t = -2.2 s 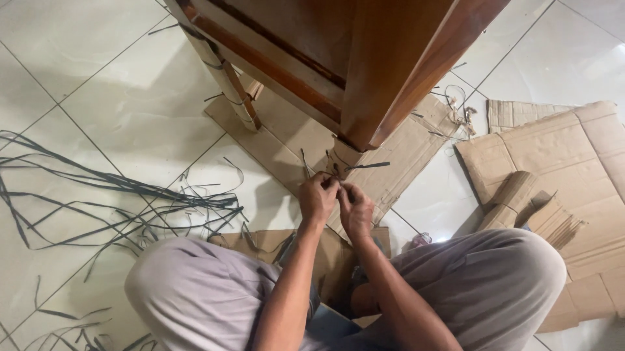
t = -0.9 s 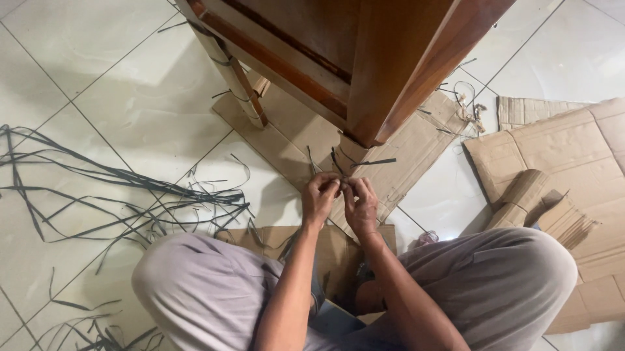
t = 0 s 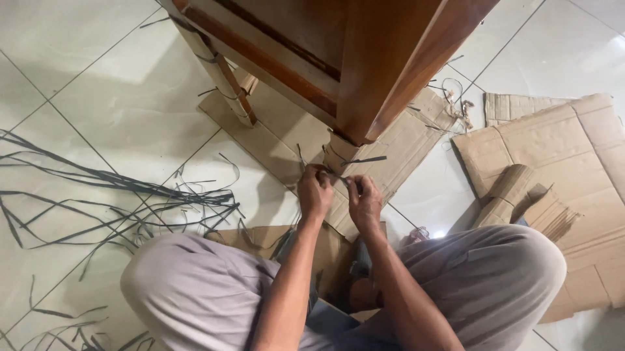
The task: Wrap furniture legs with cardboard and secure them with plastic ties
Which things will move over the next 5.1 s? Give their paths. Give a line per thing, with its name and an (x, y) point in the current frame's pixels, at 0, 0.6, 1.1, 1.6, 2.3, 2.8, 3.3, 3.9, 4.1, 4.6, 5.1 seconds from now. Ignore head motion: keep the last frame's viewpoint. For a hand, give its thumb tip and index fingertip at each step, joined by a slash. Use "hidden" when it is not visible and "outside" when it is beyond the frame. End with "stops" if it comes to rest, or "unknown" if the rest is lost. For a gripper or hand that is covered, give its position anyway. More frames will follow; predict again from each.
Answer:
thin black plastic tie: (302, 160) (302, 160) (302, 160) (302, 160) (302, 160) (302, 160) (302, 160) (302, 160) (302, 160) (302, 160) (272, 205)
left hand: (323, 173)/(326, 172) (334, 173)/(333, 171) (332, 172)/(333, 171) (307, 173)/(305, 173) (299, 188)/(299, 186) (304, 187)/(304, 187) (316, 188)/(314, 186) (345, 194)/(340, 173) (344, 195)/(340, 174) (299, 208)/(301, 204) (288, 223)/(287, 220)
right hand: (347, 182)/(348, 183) (350, 183)/(351, 184) (357, 185)/(358, 186) (360, 203)/(359, 209) (364, 173)/(363, 169) (355, 154)/(357, 152) (362, 153)/(360, 142) (351, 162)/(347, 148) (354, 156)/(353, 145) (371, 158)/(364, 165) (341, 191)/(338, 196)

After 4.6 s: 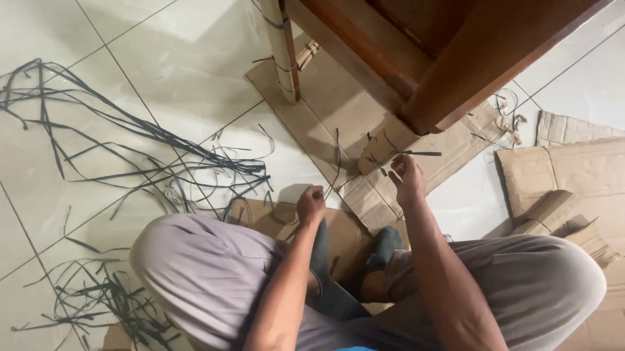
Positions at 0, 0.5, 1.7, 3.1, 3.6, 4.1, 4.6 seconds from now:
thin black plastic tie: (338, 168) (316, 180) (266, 234) (236, 207) (321, 199) (387, 202) (421, 201)
left hand: (322, 193)/(323, 189) (310, 206)/(308, 203) (244, 203)/(243, 203) (276, 179)/(274, 179) (318, 173)/(317, 175) (365, 179)/(365, 181) (388, 184)/(380, 189)
right hand: (406, 154)/(397, 159) (367, 183)/(362, 187) (339, 197)/(338, 200) (306, 185)/(313, 193) (352, 194)/(356, 201) (385, 198)/(385, 205) (399, 193)/(397, 199)

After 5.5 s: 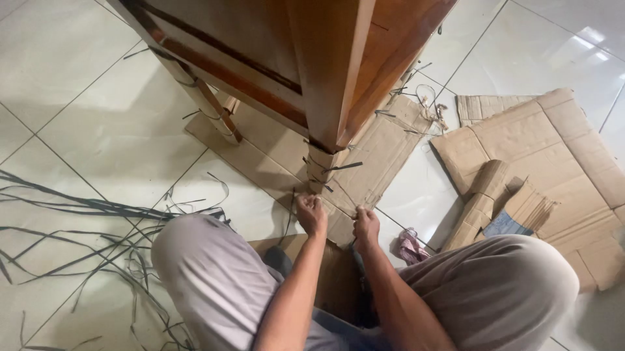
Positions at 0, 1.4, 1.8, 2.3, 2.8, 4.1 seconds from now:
thin black plastic tie: (339, 190) (316, 189) (317, 197) (320, 205) (317, 207) (313, 205)
left hand: (318, 197)/(311, 193) (301, 182)/(300, 185) (306, 197)/(303, 198) (323, 208)/(323, 209) (321, 211)/(320, 214) (311, 213)/(312, 208)
right hand: (360, 206)/(358, 209) (337, 188)/(336, 191) (332, 201)/(331, 203) (325, 208)/(323, 211) (315, 220)/(313, 225) (320, 211)/(318, 205)

